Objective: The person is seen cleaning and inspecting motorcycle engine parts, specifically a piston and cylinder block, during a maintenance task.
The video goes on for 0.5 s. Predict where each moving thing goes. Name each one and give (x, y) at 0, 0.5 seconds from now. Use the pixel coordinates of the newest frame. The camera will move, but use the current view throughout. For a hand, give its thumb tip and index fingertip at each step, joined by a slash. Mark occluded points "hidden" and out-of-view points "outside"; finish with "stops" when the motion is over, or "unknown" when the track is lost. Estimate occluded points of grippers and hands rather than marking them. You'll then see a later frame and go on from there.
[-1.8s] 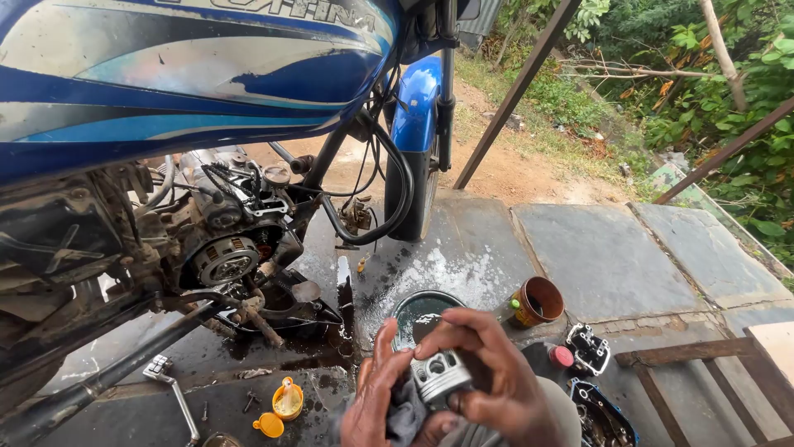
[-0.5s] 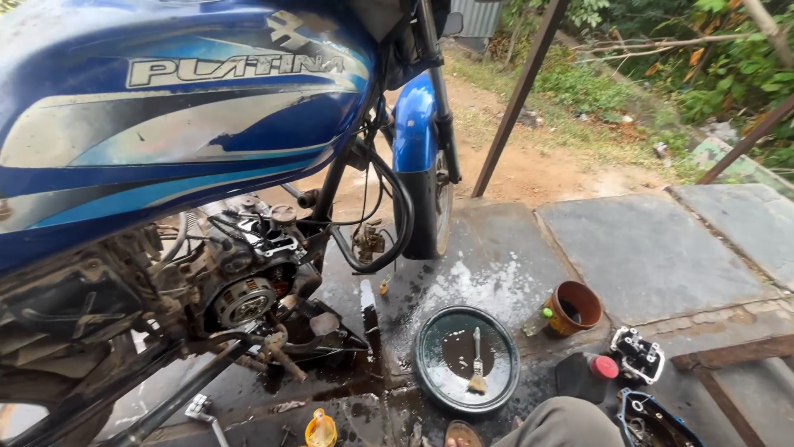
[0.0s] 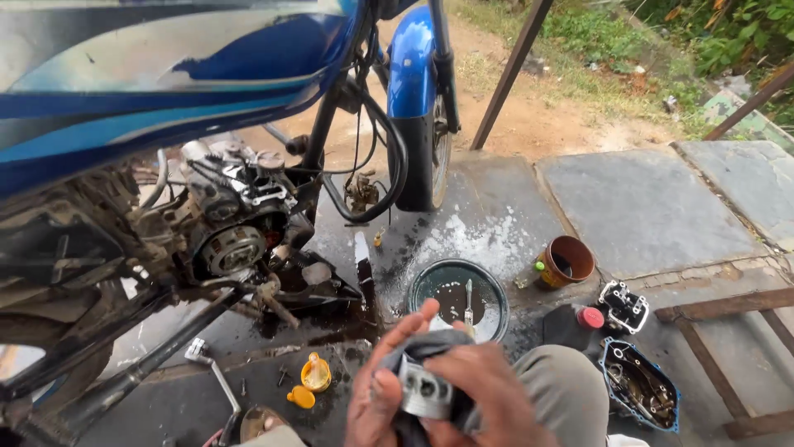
silver piston: (426, 390) (398, 342)
dark grey rag: (428, 360) (415, 385)
left hand: (387, 377)/(418, 323) (381, 323)/(385, 322)
right hand: (427, 408)/(434, 359) (439, 385)/(435, 372)

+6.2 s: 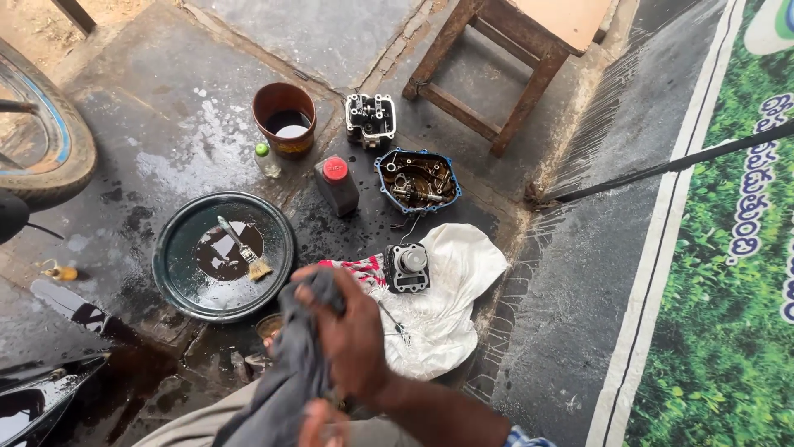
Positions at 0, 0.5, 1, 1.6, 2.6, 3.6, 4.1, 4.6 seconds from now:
silver piston: (413, 258) (417, 261) (387, 283) outside (364, 303) (422, 271) (418, 265) (424, 266)
dark grey rag: (292, 366) (355, 356) stops
right hand: (302, 303)/(296, 290) (414, 285)/(429, 248) (374, 307)/(391, 264) outside/(270, 398) (367, 324)/(365, 280) (429, 281)/(421, 255) (420, 280)/(422, 251) (425, 278)/(431, 255)

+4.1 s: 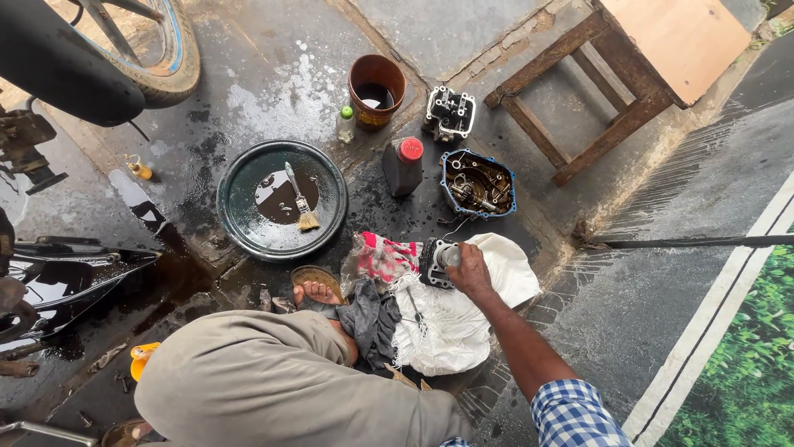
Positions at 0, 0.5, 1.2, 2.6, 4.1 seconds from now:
silver piston: (450, 256) (456, 260) (458, 263) (457, 263) (467, 265)
dark grey rag: (370, 320) (370, 320) (370, 320) (370, 320) (358, 277)
right hand: (449, 271)/(459, 244) (454, 271)/(465, 250) (478, 271)/(458, 252) (461, 278)/(458, 253) (386, 252)/(352, 264)

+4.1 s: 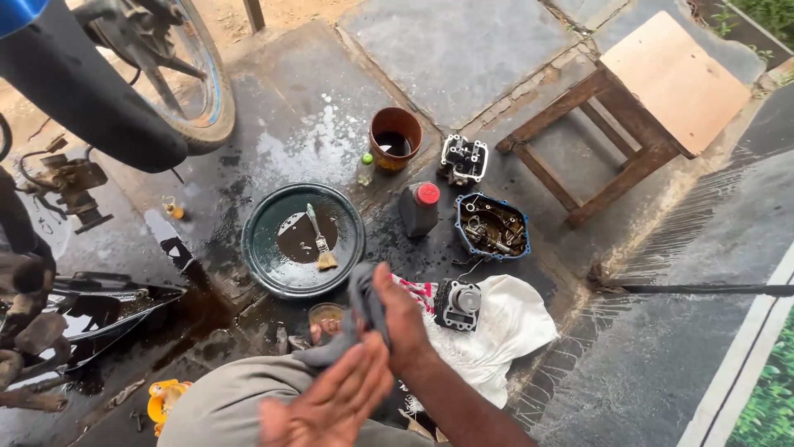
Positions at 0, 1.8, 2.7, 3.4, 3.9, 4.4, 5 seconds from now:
silver piston: (468, 299) (450, 283) hidden (317, 404) (424, 246) (409, 263) (216, 424)
dark grey rag: (360, 313) (376, 341) stops
black finned cylinder block: (458, 307) (441, 293) outside (253, 443) stops
right hand: (387, 287)/(354, 299) (441, 291)/(454, 273) outside outside/(260, 395) (407, 248)/(377, 267) (387, 273)/(373, 252) (164, 439)/(170, 431)

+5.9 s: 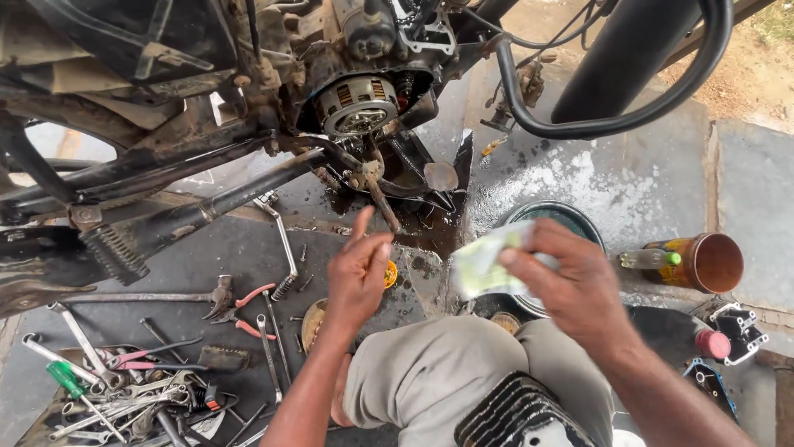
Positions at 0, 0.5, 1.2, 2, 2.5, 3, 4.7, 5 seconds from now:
silver piston: (667, 378) (689, 358) hidden hidden hidden (716, 438) (564, 440) hidden
small pale green plastic packet: (491, 262) (692, 323) (621, 338) (604, 405) (569, 426) hidden (540, 422) (540, 422)
left hand: (392, 256)/(395, 248) (381, 275)/(378, 273) (381, 279)/(381, 271) (382, 277)/(375, 273) (372, 288)/(364, 280) (382, 374)/(372, 318) unknown
right hand: (508, 261)/(507, 266) (700, 357)/(700, 322) (640, 349)/(635, 344) (624, 406)/(614, 415) (596, 424)/(585, 438) outside/(695, 380) (550, 429)/(577, 438) (542, 437)/(566, 436)

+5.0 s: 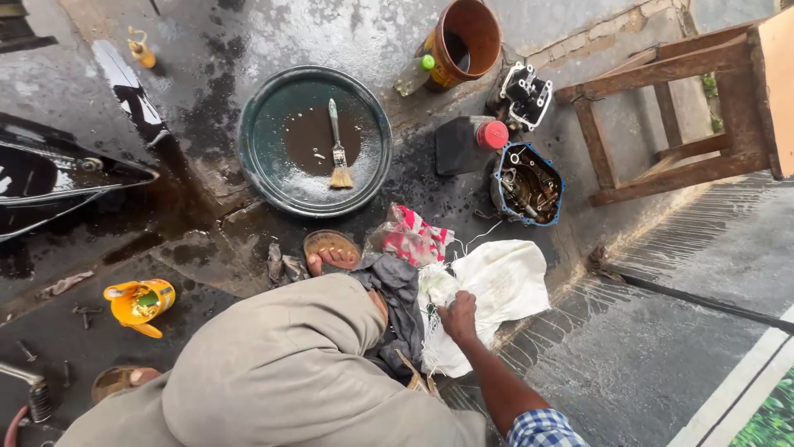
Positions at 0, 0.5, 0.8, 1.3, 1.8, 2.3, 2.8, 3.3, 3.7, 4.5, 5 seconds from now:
yellow flip-lid container: (140, 300) (140, 300) (140, 300) (155, 335) (165, 335) (166, 330) (175, 325) (187, 322) (158, 305) (185, 429) (228, 376)
right hand: (439, 307)/(456, 292) (439, 300)/(439, 290) (450, 311)/(455, 286) (472, 296)/(465, 277) (463, 302)/(462, 285) (466, 299)/(466, 284) (456, 298)/(461, 283) (265, 287)/(267, 274) (199, 284)/(196, 278) outside outside

